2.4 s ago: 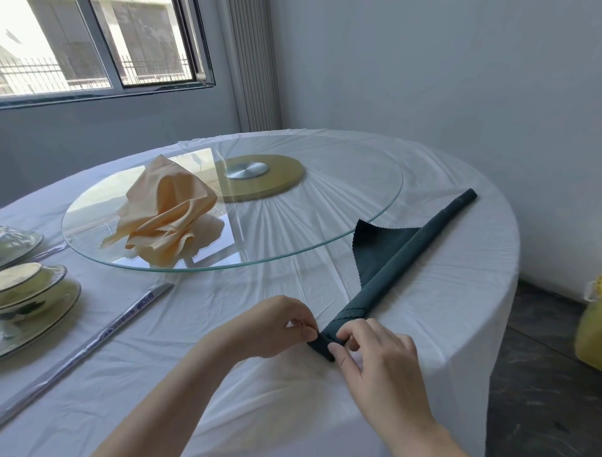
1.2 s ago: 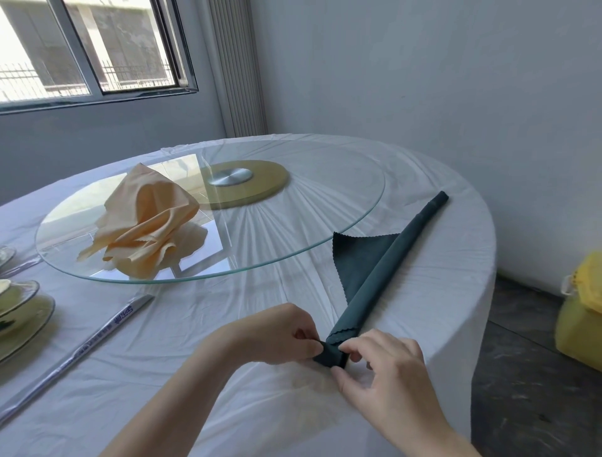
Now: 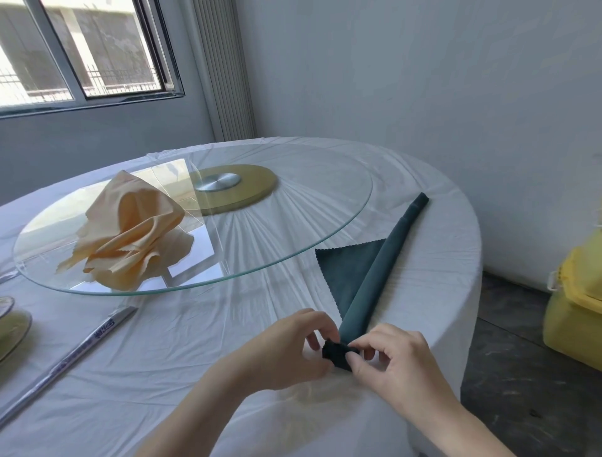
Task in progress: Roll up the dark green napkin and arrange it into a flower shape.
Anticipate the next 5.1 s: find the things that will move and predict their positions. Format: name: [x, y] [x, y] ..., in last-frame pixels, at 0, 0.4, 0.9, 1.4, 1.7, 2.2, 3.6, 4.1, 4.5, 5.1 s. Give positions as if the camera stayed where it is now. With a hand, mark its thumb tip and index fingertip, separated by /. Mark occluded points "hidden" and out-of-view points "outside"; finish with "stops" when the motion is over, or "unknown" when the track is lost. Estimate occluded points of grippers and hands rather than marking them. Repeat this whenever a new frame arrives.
dark green cloth napkin: [369, 281] [369, 281] [369, 287] [371, 282] [377, 283] [381, 279] [388, 292] [388, 293] [391, 289] [398, 287]
left hand: [328, 358]/[339, 342] [336, 356]/[347, 340] [340, 356]/[342, 339] [344, 341]/[348, 330] [362, 359]/[362, 339] [380, 349]/[380, 319] [399, 360]/[394, 332] [403, 373]/[391, 326] [404, 341]/[400, 320] [402, 341]/[404, 314]
right hand: [346, 358]/[347, 353] [354, 378]/[350, 347] [356, 371]/[352, 360] [359, 360]/[359, 348] [375, 360]/[376, 350] [385, 348]/[383, 339] [413, 354]/[404, 326] [412, 355]/[399, 332] [412, 356]/[405, 319] [429, 319]/[409, 324]

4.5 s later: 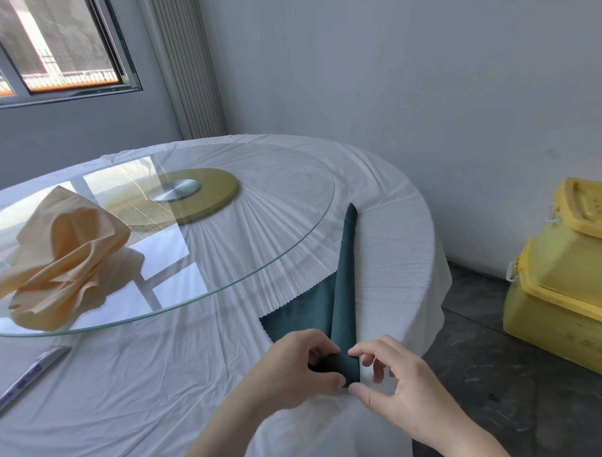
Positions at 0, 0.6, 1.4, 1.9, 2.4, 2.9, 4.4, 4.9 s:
dark green cloth napkin: [335, 318] [341, 317] [344, 312] [347, 326] [344, 330] [343, 323] [341, 334] [344, 312]
left hand: [346, 373]/[344, 350] [344, 372]/[347, 344] [349, 363]/[352, 330] [337, 359]/[346, 344] [339, 343]/[340, 325] [342, 354]/[345, 320] [332, 337]/[343, 313] [341, 333]/[347, 319]
right hand: [350, 392]/[346, 352] [363, 358]/[351, 355] [351, 344]/[349, 327] [344, 380]/[344, 349] [338, 379]/[345, 343] [348, 340]/[352, 316] [341, 363]/[346, 333] [352, 321]/[357, 311]

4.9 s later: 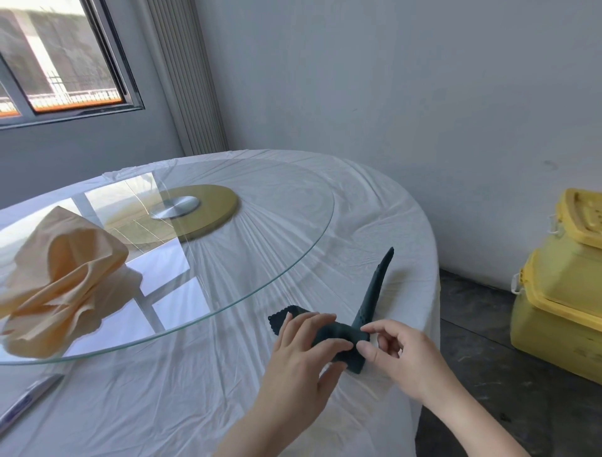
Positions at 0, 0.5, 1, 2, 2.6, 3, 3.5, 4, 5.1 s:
dark green cloth napkin: [346, 335] [355, 330] [355, 342] [356, 354] [362, 332] [364, 320] [365, 300] [373, 293] [237, 361]
left hand: [344, 358]/[350, 342] [347, 341]/[360, 307] [348, 356]/[365, 318] [351, 381]/[358, 346] [351, 350]/[360, 319] [352, 322]/[370, 291] [358, 317]/[368, 280] [369, 301]/[376, 263] [253, 337]/[247, 324]
right hand: [355, 345]/[360, 334] [357, 360]/[360, 316] [365, 371]/[365, 333] [366, 379]/[367, 341] [370, 341]/[369, 310] [374, 352]/[372, 311] [382, 328]/[385, 276] [380, 310]/[384, 278] [262, 327]/[247, 319]

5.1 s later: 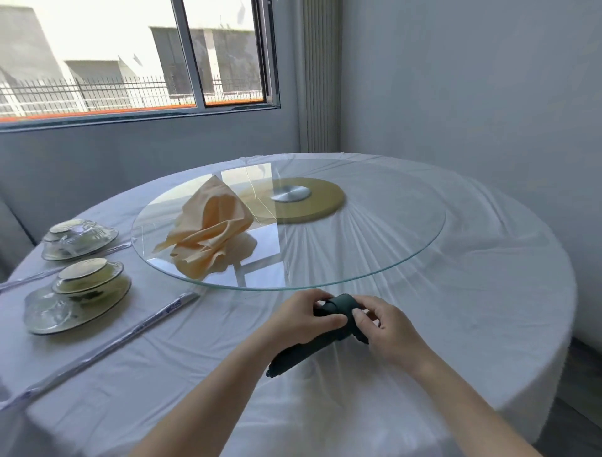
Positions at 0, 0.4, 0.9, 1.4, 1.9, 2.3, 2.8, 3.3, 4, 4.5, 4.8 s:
dark green cloth napkin: [325, 332] [309, 338] [303, 332] [303, 337] [309, 340] [308, 336] [311, 336] [311, 347] [310, 342] stops
left hand: [343, 316]/[339, 304] [327, 316]/[324, 297] [325, 319]/[324, 298] [321, 310]/[324, 292] [319, 305]/[322, 306] [315, 300]/[327, 298] [314, 299]/[329, 291] [318, 300]/[326, 299] [313, 303]/[313, 307] [313, 306]/[314, 302] [317, 307]/[319, 307]
right hand: [353, 311]/[340, 300] [329, 327]/[327, 304] [324, 325]/[324, 305] [334, 303]/[330, 307] [333, 298]/[328, 298] [321, 315]/[323, 309] [321, 309]/[316, 301] [322, 299]/[327, 296] [324, 301]/[324, 295] [321, 305]/[318, 297] [327, 301]/[329, 297]

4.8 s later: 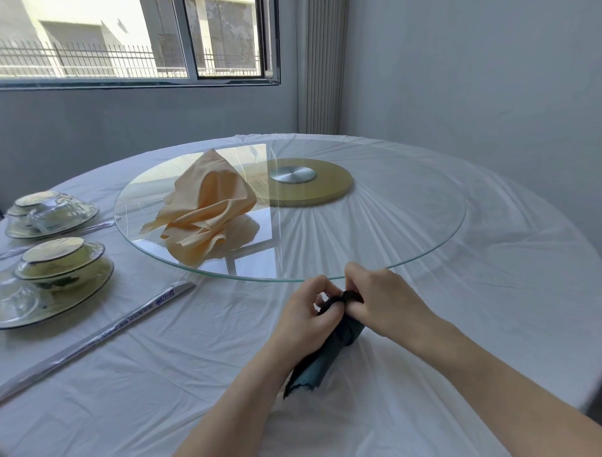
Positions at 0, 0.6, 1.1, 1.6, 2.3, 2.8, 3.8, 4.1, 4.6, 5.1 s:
dark green cloth napkin: [331, 343] [336, 346] [337, 342] [344, 306] [360, 327] [370, 341] [362, 330] [358, 334] [360, 328] [355, 335]
left hand: [339, 304]/[341, 304] [342, 308]/[346, 300] [341, 307]/[348, 300] [302, 256]/[343, 284] [354, 279]/[351, 255] [373, 295]/[365, 259] [331, 306]/[345, 278] [315, 321]/[350, 295] [329, 314]/[345, 283] [310, 327]/[319, 293]
right hand: [349, 296]/[353, 292] [360, 299]/[363, 296] [357, 340]/[351, 295] [352, 333]/[351, 328] [353, 364]/[355, 319] [357, 279]/[371, 263] [371, 291]/[364, 292] [385, 310]/[382, 302] [365, 295]/[362, 300] [388, 316]/[387, 320]

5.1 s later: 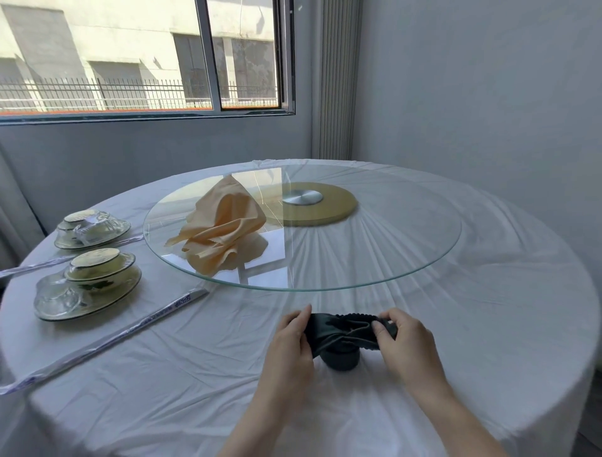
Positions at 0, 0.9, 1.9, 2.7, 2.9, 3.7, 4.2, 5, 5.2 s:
dark green cloth napkin: [343, 338] [350, 338] [349, 336] [348, 336] [353, 340] [352, 346] [330, 337] [325, 334] [321, 337]
left hand: [304, 329]/[313, 300] [367, 359]/[332, 302] [357, 361]/[353, 309] [355, 342]/[348, 306] [354, 342]/[343, 304] [344, 352]/[339, 329] [317, 352]/[298, 308] [329, 341]/[314, 305] [320, 344]/[301, 312]
right hand: [374, 323]/[373, 326] [341, 304]/[347, 316] [348, 340]/[359, 332] [358, 358]/[351, 359] [357, 306]/[357, 310] [345, 310]/[349, 313] [319, 366]/[324, 304] [310, 359]/[329, 292] [313, 354]/[338, 289]

